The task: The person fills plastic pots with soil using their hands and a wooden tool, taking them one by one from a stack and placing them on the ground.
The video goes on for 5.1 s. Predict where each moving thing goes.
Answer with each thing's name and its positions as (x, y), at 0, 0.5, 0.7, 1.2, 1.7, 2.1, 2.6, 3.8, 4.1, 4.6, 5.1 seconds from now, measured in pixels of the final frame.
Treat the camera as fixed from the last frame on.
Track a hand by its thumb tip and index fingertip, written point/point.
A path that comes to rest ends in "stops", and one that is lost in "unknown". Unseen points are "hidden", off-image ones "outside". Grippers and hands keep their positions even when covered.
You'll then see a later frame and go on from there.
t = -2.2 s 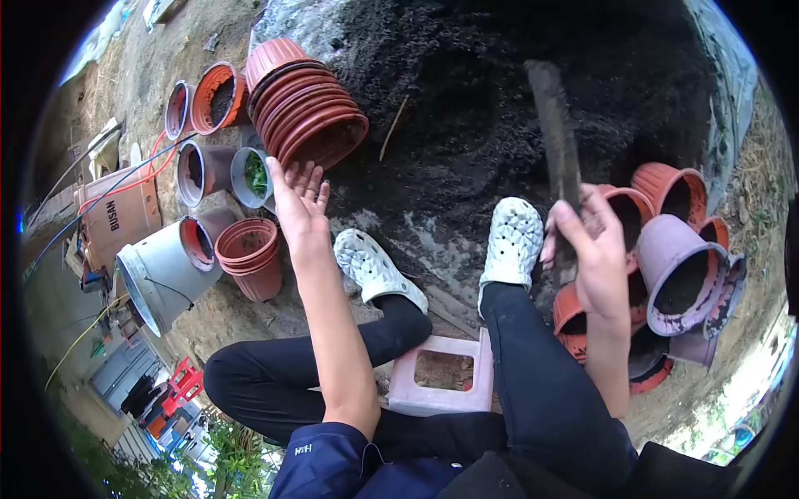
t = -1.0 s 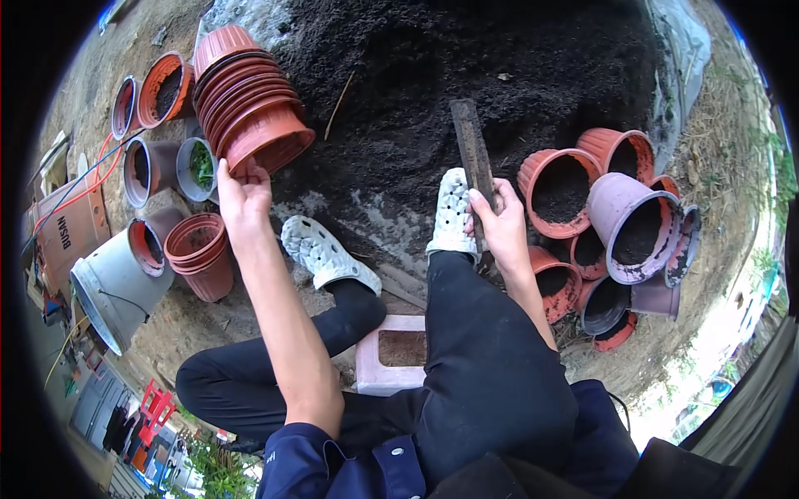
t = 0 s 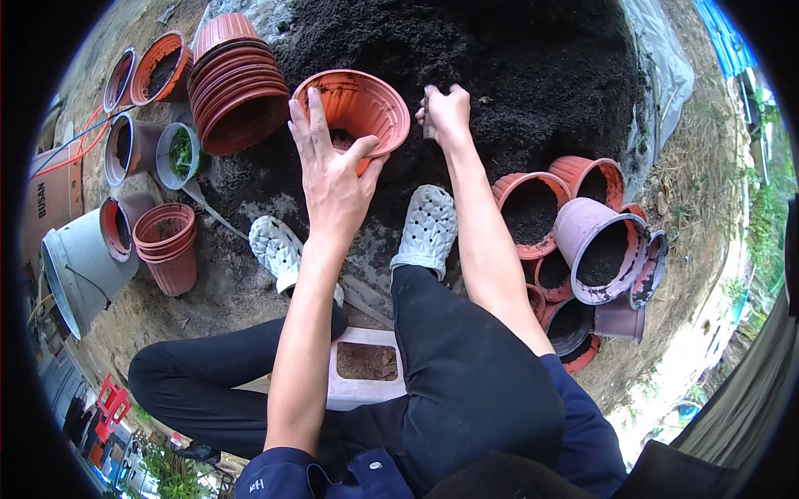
flat wooden stick: (432, 110) (415, 104) (429, 163) (407, 98) (399, 101) (436, 164) (438, 89) (454, 145) (450, 113) (445, 147) (427, 93)
orange plastic pot: (351, 122) (354, 115) (343, 114) (336, 123) (344, 115) (358, 115) (355, 115) (358, 114) (359, 111) (363, 112) (366, 111)
left hand: (374, 151)/(374, 135) (397, 135)/(378, 108) (369, 131)/(344, 120) (358, 152)/(329, 150) (371, 144)/(344, 134) (384, 145)/(359, 132) (375, 149)/(350, 138) (378, 148)/(353, 139) (380, 146)/(354, 136) (383, 147)/(359, 134) (388, 147)/(364, 133)
right hand: (428, 85)/(434, 89) (429, 136)/(440, 128) (435, 175)/(432, 182) (415, 76)/(412, 86) (426, 130)/(429, 123) (437, 169)/(431, 177) (445, 80)/(438, 91) (463, 127)/(454, 136) (462, 95)/(456, 104) (451, 161)/(440, 167) (438, 73)/(431, 85)

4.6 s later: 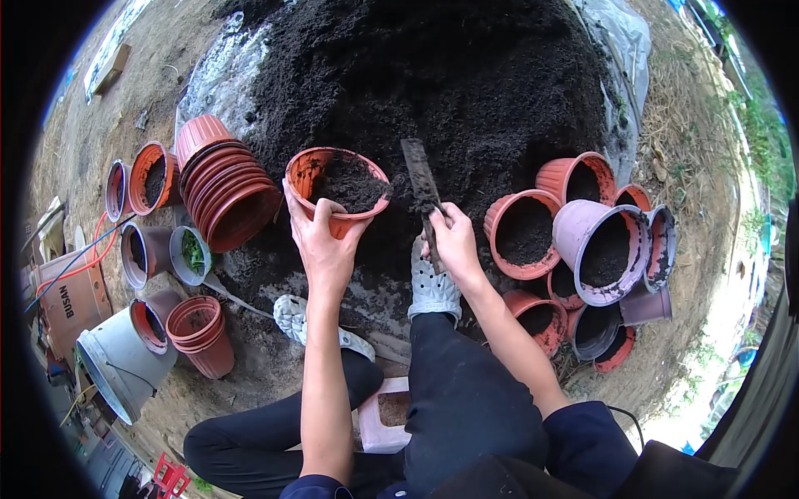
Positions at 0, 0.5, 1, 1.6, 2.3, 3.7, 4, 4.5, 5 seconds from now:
flat wooden stick: (424, 197) (396, 147) (376, 142) (451, 180) (382, 168) (411, 210) (380, 153) (370, 141) (411, 202)
orange plastic pot: (337, 190) (340, 188) (341, 188) (342, 189) (340, 191) (329, 210) (326, 222) (328, 200) (326, 238)
right hand: (433, 208)/(426, 217) (399, 125)/(398, 138) (400, 161)/(408, 159) (457, 169)/(450, 179) (409, 190)/(413, 190) (422, 221)/(422, 229) (380, 130)/(381, 143) (399, 159)/(402, 148) (426, 213)/(431, 213)

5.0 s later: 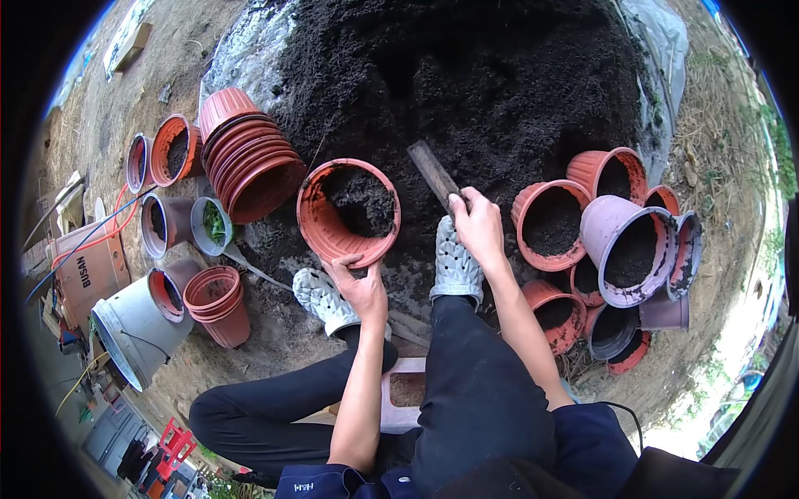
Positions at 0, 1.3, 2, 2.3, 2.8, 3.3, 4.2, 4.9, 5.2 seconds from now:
flat wooden stick: (439, 182) (452, 171) (419, 105) (420, 144) (501, 178) (455, 133) (422, 175) (551, 231) (674, 345)
orange plastic pot: (350, 213) (354, 197) (354, 191) (345, 190) (352, 197) (354, 196) (379, 202) (414, 211) (540, 317)
left hand: (376, 254)/(357, 258) (375, 242)/(356, 246) (376, 236)/(356, 240) (370, 228)/(349, 238) (389, 225)/(376, 238) (394, 226)/(379, 238) (364, 237)/(351, 222) (373, 242)/(374, 214) (470, 283)/(492, 246)
right hand: (454, 194)/(458, 195) (461, 182)/(462, 191) (427, 118)/(435, 119) (446, 174)/(453, 164) (491, 190)/(500, 181) (460, 122)/(468, 118) (453, 220)/(447, 193) (539, 279)/(560, 258) (645, 343)/(658, 336)

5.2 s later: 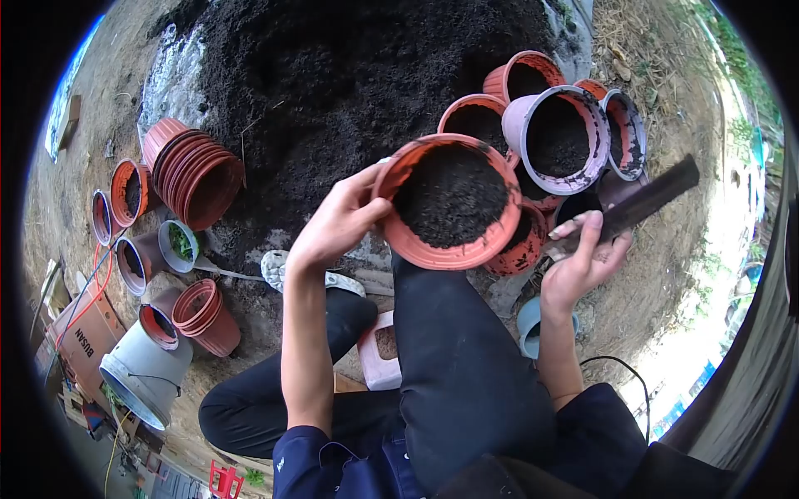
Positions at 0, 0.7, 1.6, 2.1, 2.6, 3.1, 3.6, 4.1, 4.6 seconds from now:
flat wooden stick: (630, 210) (574, 274) (534, 319) (556, 322) (558, 310) (493, 178) (347, 131) (281, 223) (303, 149)
orange plastic pot: (447, 201) (517, 282) (546, 288) (548, 290) stops
orange plastic pot: (212, 192) (212, 192) (212, 192) (212, 192) (212, 192) (212, 192) (219, 203) (205, 212) (202, 216)
left hand: (389, 202)/(403, 165) (495, 262)/(518, 240) (370, 182)/(379, 177) (349, 184)/(355, 175) (268, 184)/(270, 177) (179, 203)/(196, 193) (185, 222)/(190, 214) (172, 235)/(173, 227) (173, 238)/(172, 232)
right hand: (594, 214)/(610, 206) (545, 297)/(552, 280) (533, 311)/(529, 310) (544, 314)/(541, 311) (543, 303)/(547, 302) (471, 203)/(481, 186) (337, 152)/(357, 144) (307, 223)/(300, 219) (318, 153)/(315, 153)

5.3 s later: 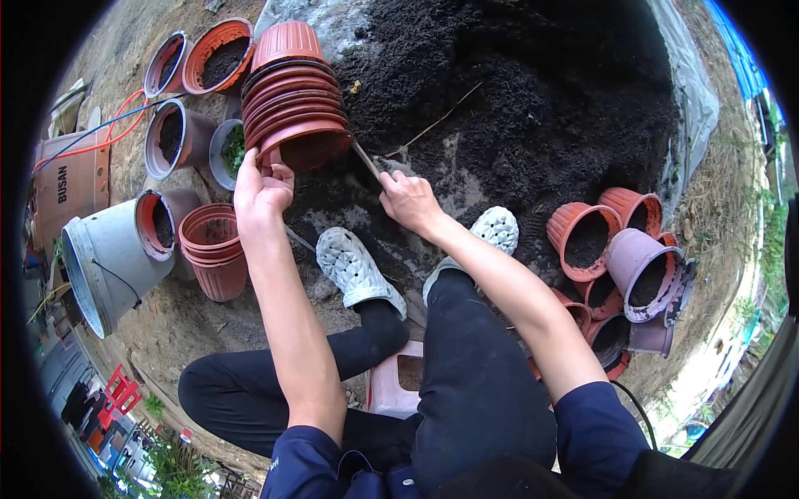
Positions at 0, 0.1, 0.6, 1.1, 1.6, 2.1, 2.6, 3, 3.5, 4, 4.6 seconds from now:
flat wooden stick: (370, 165) (384, 147) (512, 137) (523, 184) (502, 112) (535, 91) (556, 129) (492, 158) (486, 123) (472, 118) (518, 217)
orange plastic pot: (303, 146) (306, 153) (323, 181) (434, 151) (408, 141) (428, 125) (430, 126) (417, 140) (421, 135) (417, 131) (408, 147)
left hand: (251, 148)/(256, 145) (253, 150)/(258, 151) (366, 198)/(355, 197) (445, 206)/(422, 183) (427, 184)/(397, 174) (440, 162)/(421, 137) (439, 165)/(419, 144) (432, 182)/(402, 176) (436, 175)/(404, 165) (438, 169)/(409, 151) (426, 172)/(389, 164)
right hand: (382, 191)/(386, 184) (394, 175)/(400, 168) (508, 142)/(515, 153) (526, 180)/(522, 186) (510, 99)/(503, 93) (527, 108)/(532, 120) (554, 128)/(553, 133) (496, 153)/(492, 152) (494, 97)/(496, 94) (498, 151)/(500, 133) (509, 223)/(518, 214)

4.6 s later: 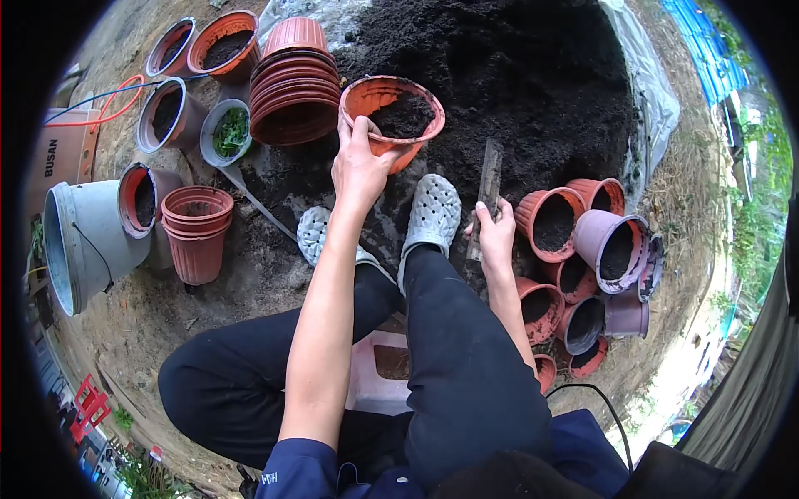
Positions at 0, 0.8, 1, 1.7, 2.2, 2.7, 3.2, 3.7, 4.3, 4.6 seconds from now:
flat wooden stick: (487, 197) (559, 204) (559, 177) (465, 147) (426, 115) (461, 88) (469, 163) (457, 120) (485, 155) (459, 177)
orange plastic pot: (391, 121) (425, 126) (431, 106) (381, 125) (385, 117) (403, 108) (399, 98) (424, 91) stops
left hand: (405, 146)/(372, 138) (409, 152)/(388, 106) (410, 126)/(387, 93) (354, 153)/(339, 130) (358, 144)/(344, 130) (384, 133)/(370, 119) (372, 135)/(359, 121) (418, 117)/(390, 71) (418, 109)/(388, 60) (412, 107)/(382, 60)
right hand: (479, 201)/(487, 195) (553, 209)/(556, 200) (554, 178)/(556, 171) (465, 152)/(465, 154) (429, 103)/(432, 105) (461, 95)/(467, 88) (471, 169)/(466, 169) (466, 95)/(467, 99) (495, 175)/(499, 171) (473, 193)/(475, 188)

